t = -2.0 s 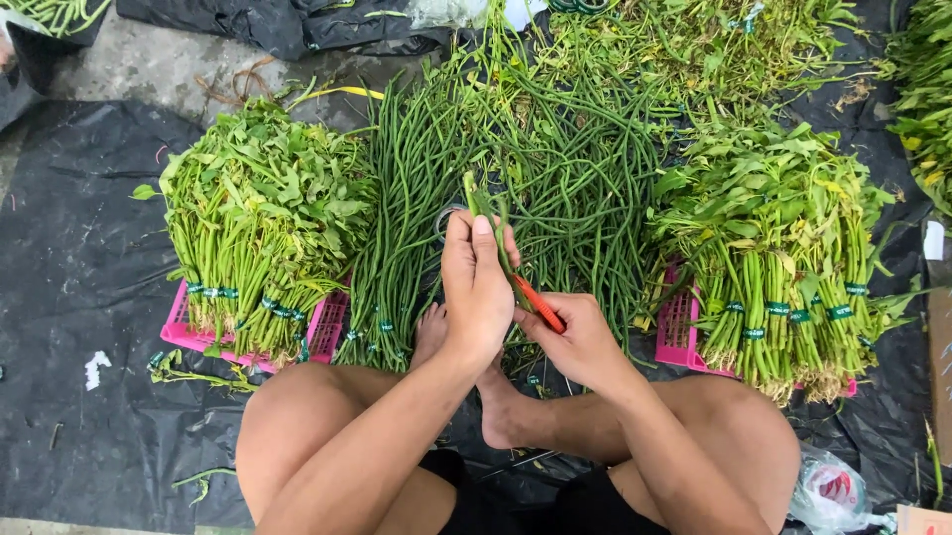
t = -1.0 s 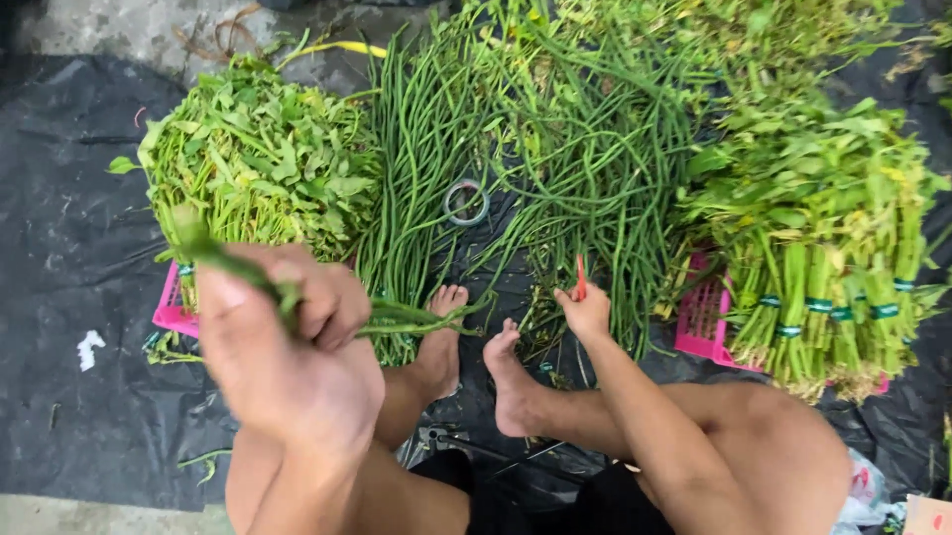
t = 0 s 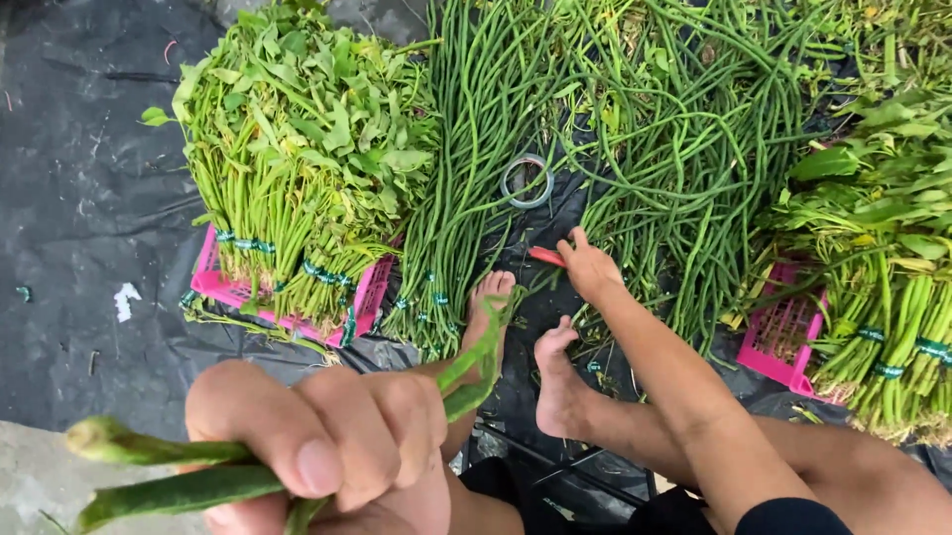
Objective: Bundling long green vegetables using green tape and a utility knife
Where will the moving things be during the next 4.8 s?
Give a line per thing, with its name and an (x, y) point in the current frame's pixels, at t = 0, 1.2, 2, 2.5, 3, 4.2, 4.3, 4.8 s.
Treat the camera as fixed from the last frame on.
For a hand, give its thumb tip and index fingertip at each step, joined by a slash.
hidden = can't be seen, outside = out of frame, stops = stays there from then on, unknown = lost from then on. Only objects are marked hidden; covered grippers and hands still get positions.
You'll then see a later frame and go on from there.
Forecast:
bunch of long green beans: (268, 473) (775, 257) (729, 226) (742, 238) (794, 291) (747, 248) (750, 247) (702, 223)
orange utility knife: (547, 257) (926, 256) (889, 264) outside outside outside outside (871, 292)
left hand: (232, 485)/(297, 467) (921, 311)/(875, 265) (801, 185)/(830, 229) (824, 218)/(805, 290) outside/(889, 343) (796, 195)/(833, 248) (835, 218)/(837, 247) (810, 197)/(823, 209)
right hand: (572, 264)/(564, 254) (804, 266)/(805, 306) (796, 290)/(771, 277) (855, 307)/(823, 290) outside/(913, 294) (836, 330)/(822, 306) (812, 341)/(815, 315) (756, 341)/(773, 307)

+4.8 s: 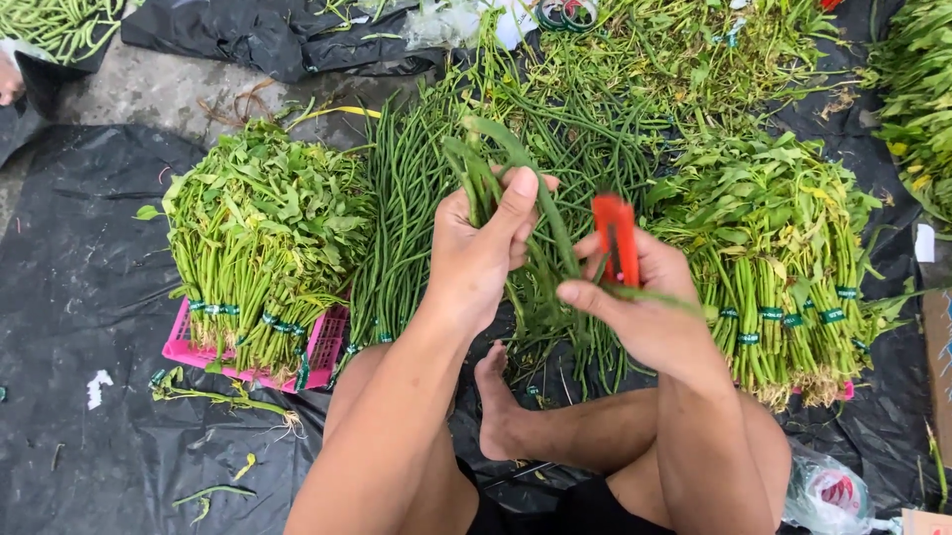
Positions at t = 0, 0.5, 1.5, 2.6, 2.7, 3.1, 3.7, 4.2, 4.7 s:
bunch of long green beans: (498, 205) (518, 206) (543, 223) (555, 216) (560, 212) (563, 211) (563, 211) (555, 211) (567, 213)
orange utility knife: (616, 242) (648, 225) (656, 226) (655, 229) (659, 230) (664, 233) (669, 228) (651, 228) (674, 222)
left hand: (524, 174)/(549, 186) (556, 184)/(563, 200) (530, 227)/(576, 169) (544, 209)/(588, 173) (546, 212)/(586, 175) (552, 211)/(589, 172) (557, 212)/(585, 173) (557, 209)/(582, 183) (558, 192)/(592, 182)
right hand: (562, 285)/(571, 263) (598, 243)/(578, 247) (582, 256)/(587, 257) (578, 260)/(585, 259) (581, 260)/(588, 262) (588, 257)/(592, 260) (589, 253)/(590, 245) (575, 249)/(583, 257) (595, 244)/(605, 253)

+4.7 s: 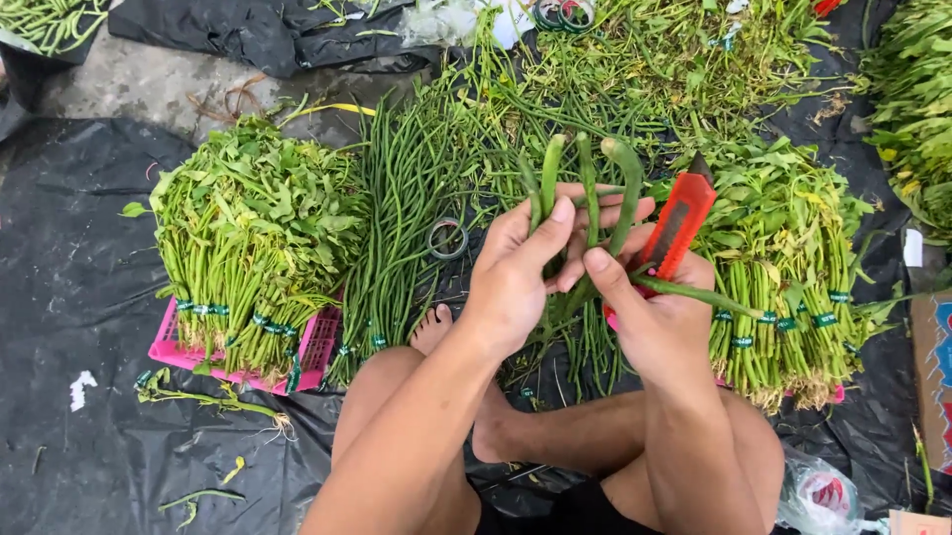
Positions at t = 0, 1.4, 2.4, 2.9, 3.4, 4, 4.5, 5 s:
bunch of long green beans: (568, 220) (352, 173) (444, 163) (530, 194) (550, 192) (556, 220) (567, 231) (609, 226)
orange utility knife: (674, 230) (801, 201) (722, 232) (683, 248) (609, 266) (641, 281) (637, 309) (675, 281)
left hand: (560, 199)/(594, 189) (333, 145)/(360, 140) (445, 148)/(486, 158) (535, 183)/(559, 190) (538, 162)/(580, 161) (531, 157)/(589, 165) (531, 162)/(563, 189) (606, 181)/(637, 218)
right hand: (595, 251)/(604, 260) (697, 225)/(763, 161) (492, 331)/(517, 320) (592, 271)/(622, 237) (583, 252)/(580, 238) (581, 259)/(580, 254) (606, 280)/(597, 271) (632, 267)/(622, 251)

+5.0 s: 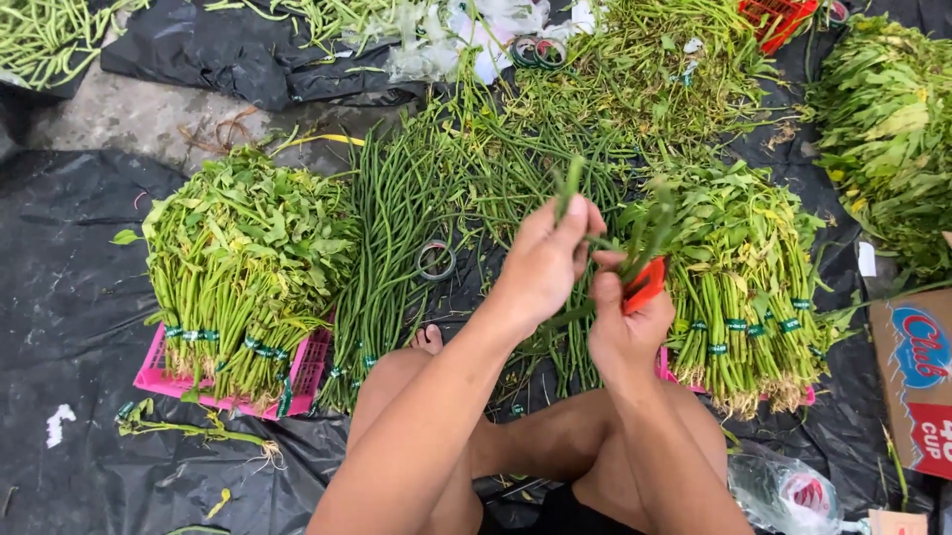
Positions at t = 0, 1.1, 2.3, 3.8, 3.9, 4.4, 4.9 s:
bunch of long green beans: (583, 238) (601, 226) (576, 216) (589, 252) (602, 288) (574, 284) (368, 218)
orange utility knife: (644, 285) (652, 248) (622, 278) (643, 286) (646, 286) (648, 283) (558, 277)
left hand: (578, 197)/(607, 229) (573, 175)/(604, 224) (617, 206)/(617, 218) (622, 247)/(610, 276) (612, 295)/(590, 312) (570, 297)/(560, 283) (392, 217)/(367, 264)
right hand: (605, 274)/(596, 260) (603, 240)/(594, 258) (595, 263)/(575, 266) (615, 297)/(608, 249) (581, 290)/(592, 256) (597, 285)/(601, 267) (546, 261)/(524, 276)

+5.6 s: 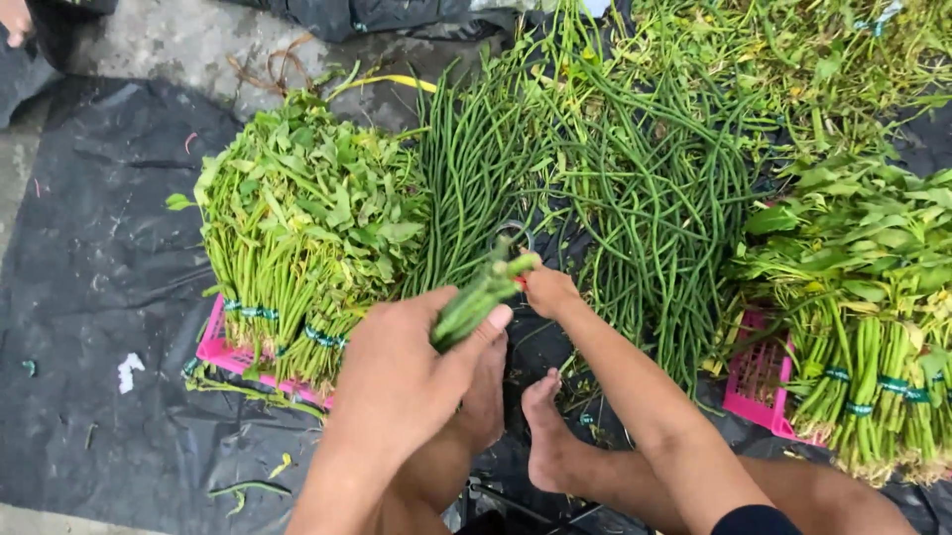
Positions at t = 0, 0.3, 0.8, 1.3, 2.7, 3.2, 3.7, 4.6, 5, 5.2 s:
bunch of long green beans: (476, 302) (505, 302) (500, 257) (578, 305) (578, 310) (562, 300) (584, 319) (606, 329) stops
orange utility knife: (522, 281) (542, 277) (608, 263) (701, 339) (796, 374) (797, 345) (804, 307) (808, 286) (820, 280) (820, 279)
green printed tape roll: (510, 239) (516, 242) (569, 307) outside outside outside outside (924, 534) (894, 514) (888, 507)
left hand: (494, 322)/(470, 348) (524, 324)/(487, 347) (524, 262)/(502, 312) (641, 311)/(607, 357) (565, 356)/(609, 373) (550, 336)/(600, 341) (572, 345)/(608, 364) (571, 360)/(591, 384) (571, 348)/(602, 369) (575, 346)/(598, 372)
right hand: (530, 289)/(524, 277) (521, 296)/(529, 294) (582, 257)/(553, 259) (671, 332)/(616, 334) (724, 336)/(719, 322) (706, 324)/(707, 320) (760, 288)/(748, 291) (740, 282)/(764, 254) (728, 285)/(769, 244) (733, 279)/(766, 243)

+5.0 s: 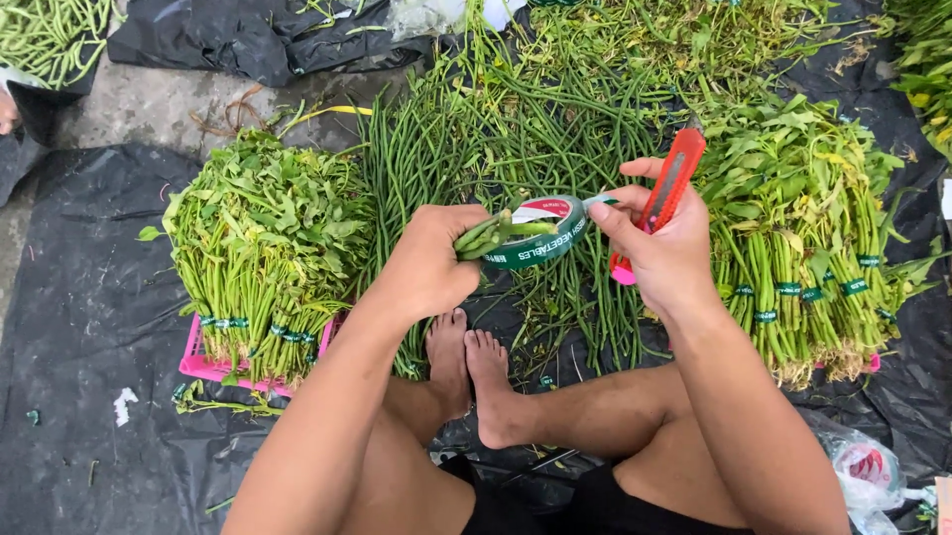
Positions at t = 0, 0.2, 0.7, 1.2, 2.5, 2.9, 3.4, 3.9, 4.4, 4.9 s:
bunch of long green beans: (482, 238) (481, 234) (462, 224) (478, 236) (516, 242) (468, 215) (505, 227) (502, 229) (519, 229) (502, 220)
orange utility knife: (666, 190) (667, 189) (695, 179) (660, 189) (623, 217) (657, 220) (594, 247) (599, 248) (627, 237) (610, 226)
green printed tape roll: (535, 233) (535, 231) (514, 220) (533, 230) (540, 305) (527, 275) (548, 294) (561, 306) (553, 292) (559, 296)
left hand: (463, 264)/(476, 268) (465, 262)/(472, 270) (457, 254)/(453, 265) (469, 261)/(472, 272) (545, 277)/(548, 265) (527, 253)/(518, 243) (533, 271)/(528, 262) (549, 277)/(538, 276) (549, 236)/(531, 270) (529, 229)/(517, 258)
right hand: (597, 206)/(627, 170) (601, 201)/(624, 169) (640, 185)/(646, 156) (593, 198)/(599, 198) (560, 277)/(580, 244) (578, 255)/(585, 232) (553, 243)/(548, 260) (567, 239)/(558, 263) (566, 248)/(566, 257) (580, 230)/(564, 261)

